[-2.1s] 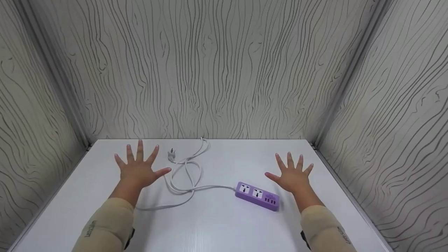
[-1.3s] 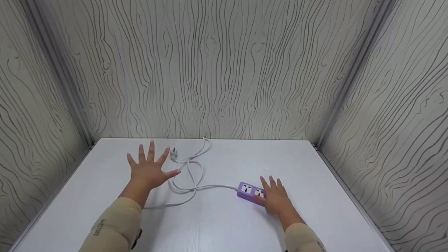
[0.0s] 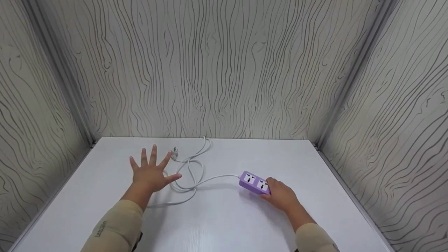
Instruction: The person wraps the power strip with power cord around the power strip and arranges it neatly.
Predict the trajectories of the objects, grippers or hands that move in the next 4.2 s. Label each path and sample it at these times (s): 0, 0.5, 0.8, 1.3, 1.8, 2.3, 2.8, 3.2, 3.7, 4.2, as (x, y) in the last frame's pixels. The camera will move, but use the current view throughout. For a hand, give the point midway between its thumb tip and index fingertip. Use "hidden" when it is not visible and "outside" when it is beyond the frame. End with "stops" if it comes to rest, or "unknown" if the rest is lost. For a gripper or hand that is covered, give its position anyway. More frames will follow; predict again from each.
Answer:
purple power strip with white cord: (259, 185) (256, 178) (252, 175) (243, 172) (240, 170) (235, 166) (230, 164) (233, 164) (231, 165) (237, 163)
left hand: (181, 170) (191, 172) (198, 172) (210, 169) (214, 172) (216, 174) (237, 187) (214, 171) (214, 170) (233, 186)
right hand: (269, 193) (265, 187) (261, 185) (253, 182) (250, 180) (245, 178) (242, 176) (244, 176) (241, 177) (246, 176)

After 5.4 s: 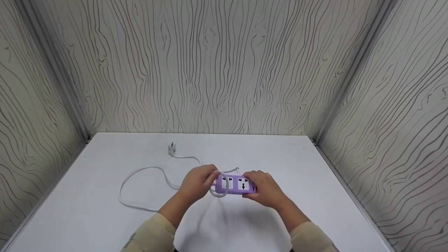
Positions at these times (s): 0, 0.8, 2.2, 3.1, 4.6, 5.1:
purple power strip with white cord: (237, 185) (234, 186) (240, 164) (257, 159) (258, 166) (251, 178)
left hand: (224, 181) (221, 173) (226, 180) (227, 191) (224, 189) (223, 177)
right hand: (247, 191) (242, 193) (251, 175) (267, 172) (270, 176) (262, 186)

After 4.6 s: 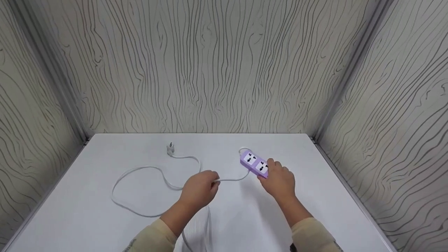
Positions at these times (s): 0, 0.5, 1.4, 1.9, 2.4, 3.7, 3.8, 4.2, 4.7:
purple power strip with white cord: (257, 165) (250, 177) (240, 196) (237, 183) (233, 168) (245, 158) (246, 159) (246, 165) (239, 187)
left hand: (223, 189) (222, 177) (219, 172) (224, 171) (227, 173) (228, 195) (227, 196) (224, 190) (226, 182)
right hand: (269, 175) (262, 185) (250, 201) (246, 189) (242, 177) (260, 170) (261, 170) (261, 176) (252, 193)

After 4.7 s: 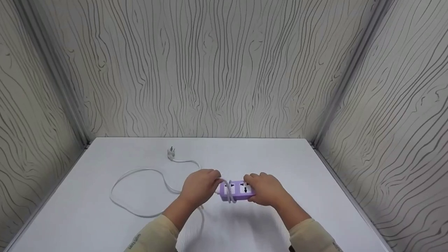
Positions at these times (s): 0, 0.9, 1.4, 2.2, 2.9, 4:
purple power strip with white cord: (239, 190) (232, 190) (232, 186) (229, 180) (229, 171) (230, 172)
left hand: (226, 186) (226, 180) (224, 182) (218, 190) (232, 206) (229, 196)
right hand: (252, 196) (241, 197) (242, 194) (238, 189) (240, 181) (238, 181)

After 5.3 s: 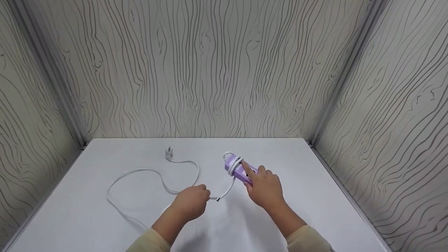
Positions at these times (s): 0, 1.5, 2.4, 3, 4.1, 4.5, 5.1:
purple power strip with white cord: (240, 171) (242, 169) (232, 197) (225, 206) (224, 185) (227, 169) (231, 165)
left hand: (211, 205) (223, 209) (221, 186) (216, 178) unknown
right hand: (249, 179) (256, 179) (242, 202) (236, 208) (235, 190) (239, 178) (245, 175)

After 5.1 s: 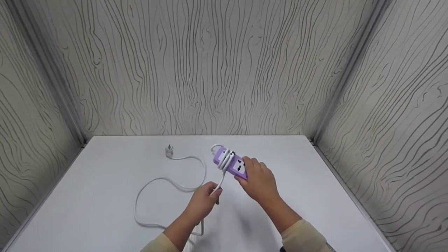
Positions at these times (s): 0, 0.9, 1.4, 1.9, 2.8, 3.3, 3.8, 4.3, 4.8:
purple power strip with white cord: (232, 163) (243, 163) (243, 167) (230, 184) (218, 209) (222, 197) (220, 177) (226, 164) (229, 162)
left hand: (227, 197) (223, 195) (225, 194) (228, 176) (212, 175) (210, 177) (212, 181) (219, 183) (222, 193)
right hand: (246, 173) (256, 174) (256, 177) (242, 190) (228, 211) (231, 201) (230, 184) (238, 173) (241, 172)

